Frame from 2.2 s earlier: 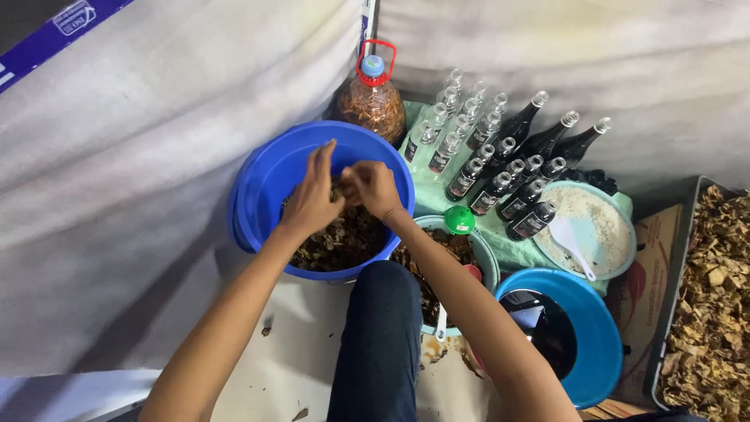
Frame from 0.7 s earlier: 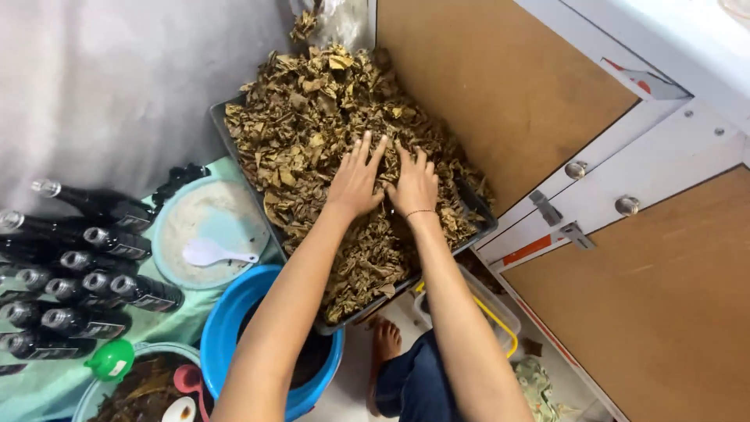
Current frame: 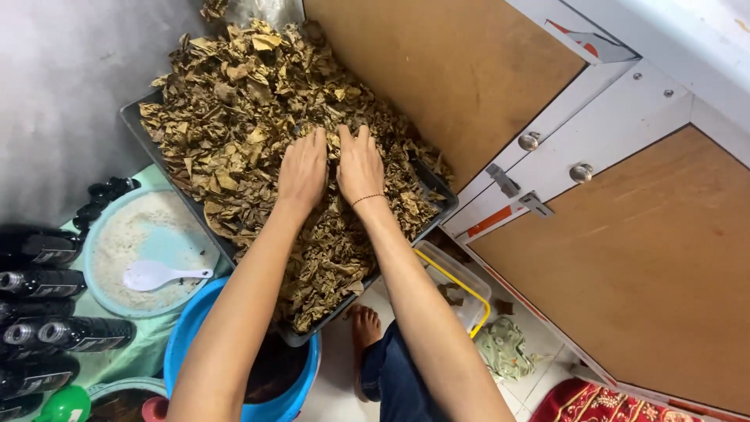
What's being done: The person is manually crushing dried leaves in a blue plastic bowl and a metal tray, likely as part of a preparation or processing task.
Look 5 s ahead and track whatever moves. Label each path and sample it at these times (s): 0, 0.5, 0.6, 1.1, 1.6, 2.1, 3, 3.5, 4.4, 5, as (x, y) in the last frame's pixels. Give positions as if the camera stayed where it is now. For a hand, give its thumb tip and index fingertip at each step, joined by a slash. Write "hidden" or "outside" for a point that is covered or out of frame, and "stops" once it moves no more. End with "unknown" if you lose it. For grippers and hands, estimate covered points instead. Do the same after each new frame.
handful of dried leaves: (332, 152) (330, 147) (328, 147) (324, 153) (104, 266) outside outside outside outside outside
left hand: (317, 155)/(320, 129) (313, 154)/(321, 126) (312, 154)/(318, 124) (308, 151)/(311, 131) (75, 272)/(63, 234) outside outside outside outside outside
right hand: (343, 164)/(344, 131) (346, 159)/(339, 127) (346, 159)/(338, 130) (343, 160)/(330, 137) (137, 270)/(74, 253) outside outside outside outside outside

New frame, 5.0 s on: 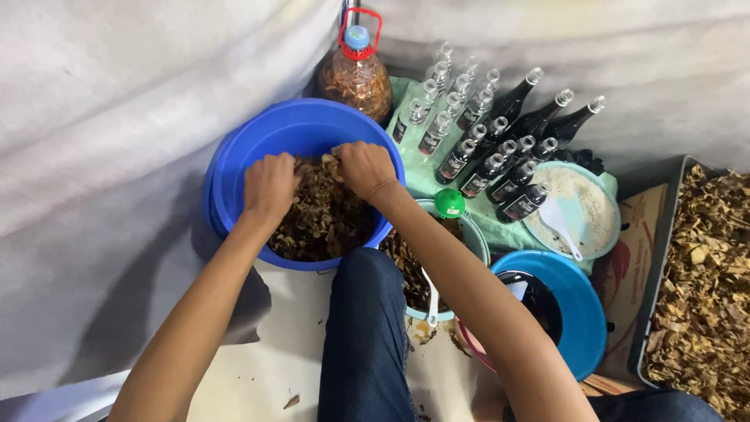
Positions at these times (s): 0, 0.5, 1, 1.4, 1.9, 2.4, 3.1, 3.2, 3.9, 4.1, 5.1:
handful of dried leaves: hidden hidden hidden hidden (710, 347) (739, 366) outside outside outside (523, 200) (299, 236)
left hand: (292, 172)/(282, 180) (314, 194)/(309, 156) (557, 292)/(570, 281) (734, 372)/outside (701, 339)/(719, 329) (744, 356)/(746, 354) outside outside (728, 260)/outside (511, 200)/(532, 185) (309, 238)/(296, 233)
right hand: (346, 164)/(353, 164) (346, 184)/(352, 134) outside (723, 386)/outside (711, 358)/(740, 349) (745, 377)/outside outside outside (731, 281)/outside (520, 206)/(539, 181) (314, 236)/(314, 233)

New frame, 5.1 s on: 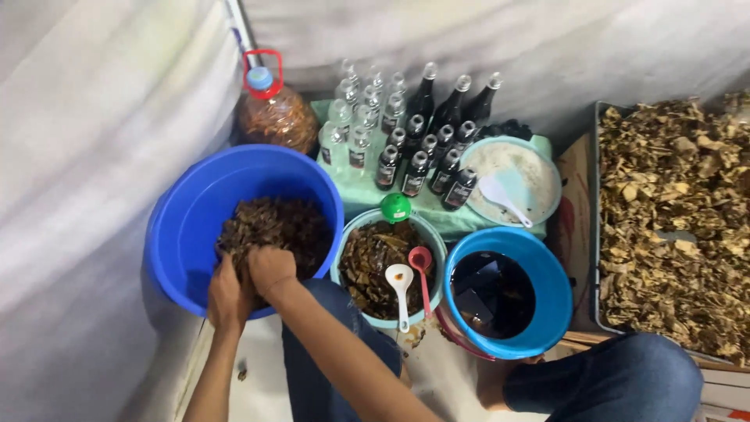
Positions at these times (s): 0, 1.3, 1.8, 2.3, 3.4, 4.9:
right hand: (260, 260)/(261, 258) (244, 253)/(244, 251) (256, 255)/(257, 263) (262, 240)/(263, 243) (232, 250)/(235, 246) (252, 249)/(246, 246)

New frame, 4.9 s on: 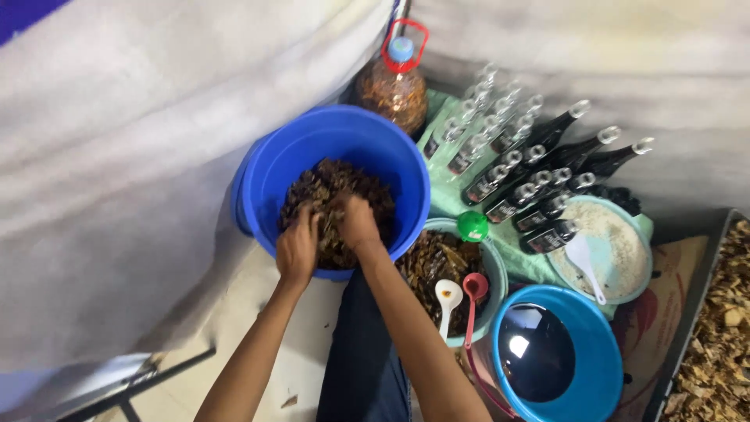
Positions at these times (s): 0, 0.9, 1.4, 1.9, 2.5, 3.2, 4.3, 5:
left hand: (315, 216)/(313, 212) (345, 208)/(330, 195) (318, 261)/(314, 211) (339, 236)/(326, 234) (342, 223)/(319, 192) (327, 177)/(296, 178) (326, 212)/(321, 205) (374, 223)/(364, 222)
right hand: (336, 212)/(332, 206) (386, 197)/(336, 195) (375, 242)/(382, 215) (363, 227)/(371, 202) (365, 208)/(381, 185) (360, 165)/(372, 174) (346, 223)/(356, 221) (696, 405)/(714, 402)

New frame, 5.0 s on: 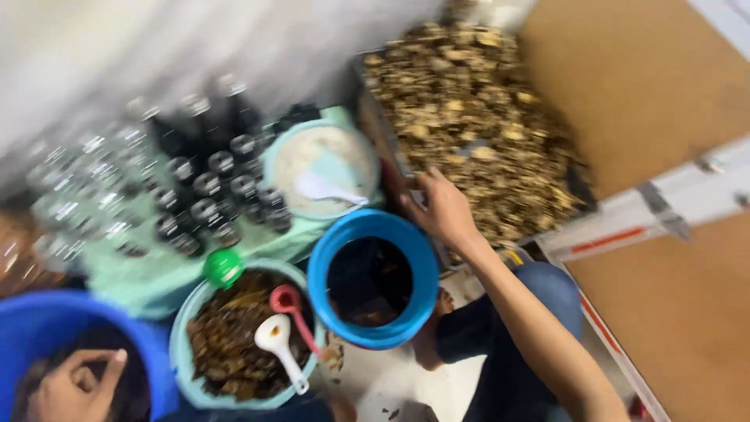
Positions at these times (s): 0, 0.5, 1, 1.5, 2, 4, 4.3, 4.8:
left hand: (120, 363)/(114, 372) (441, 259)/(424, 204) (477, 146)/(440, 130) (448, 94)/(420, 50) (440, 115)/(423, 80) (440, 159)/(414, 127) (439, 180)/(421, 135) (503, 154)/(466, 131)
right hand: (406, 201)/(409, 187) (519, 209)/(551, 171) (491, 140)/(516, 130) (468, 58)/(489, 40) (464, 97)/(470, 110) unknown

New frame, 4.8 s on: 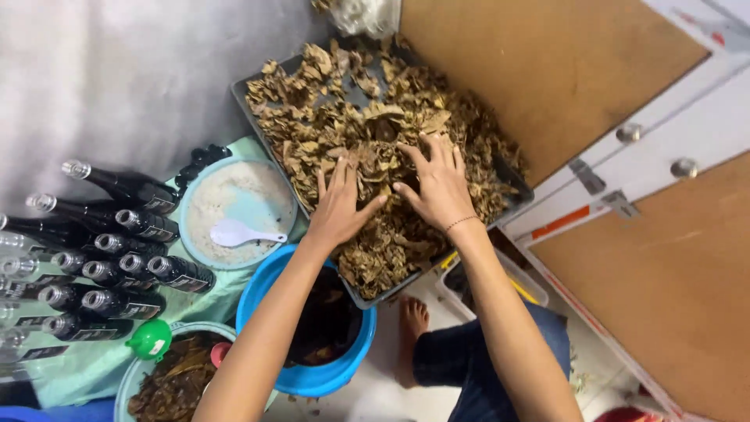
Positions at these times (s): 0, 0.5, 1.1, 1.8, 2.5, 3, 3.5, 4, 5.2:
handful of dried leaves: hidden hidden hidden hidden (395, 170) (402, 166) (407, 165) (414, 158) (340, 211)
left hand: (390, 193)/(357, 166) (377, 168)/(329, 153) (401, 207)/(368, 165) (396, 205)/(360, 152) (387, 184)/(389, 147) (384, 181)/(403, 150) (383, 177)/(407, 147) (389, 171)/(406, 139) (305, 195)/(325, 174)
right hand: (395, 185)/(401, 145) (413, 195)/(440, 150) (433, 147)/(444, 137) (392, 203)/(411, 143) (415, 188)/(413, 150) (415, 184)/(418, 142) (428, 181)/(415, 146) (432, 177)/(426, 139) (337, 205)/(323, 187)

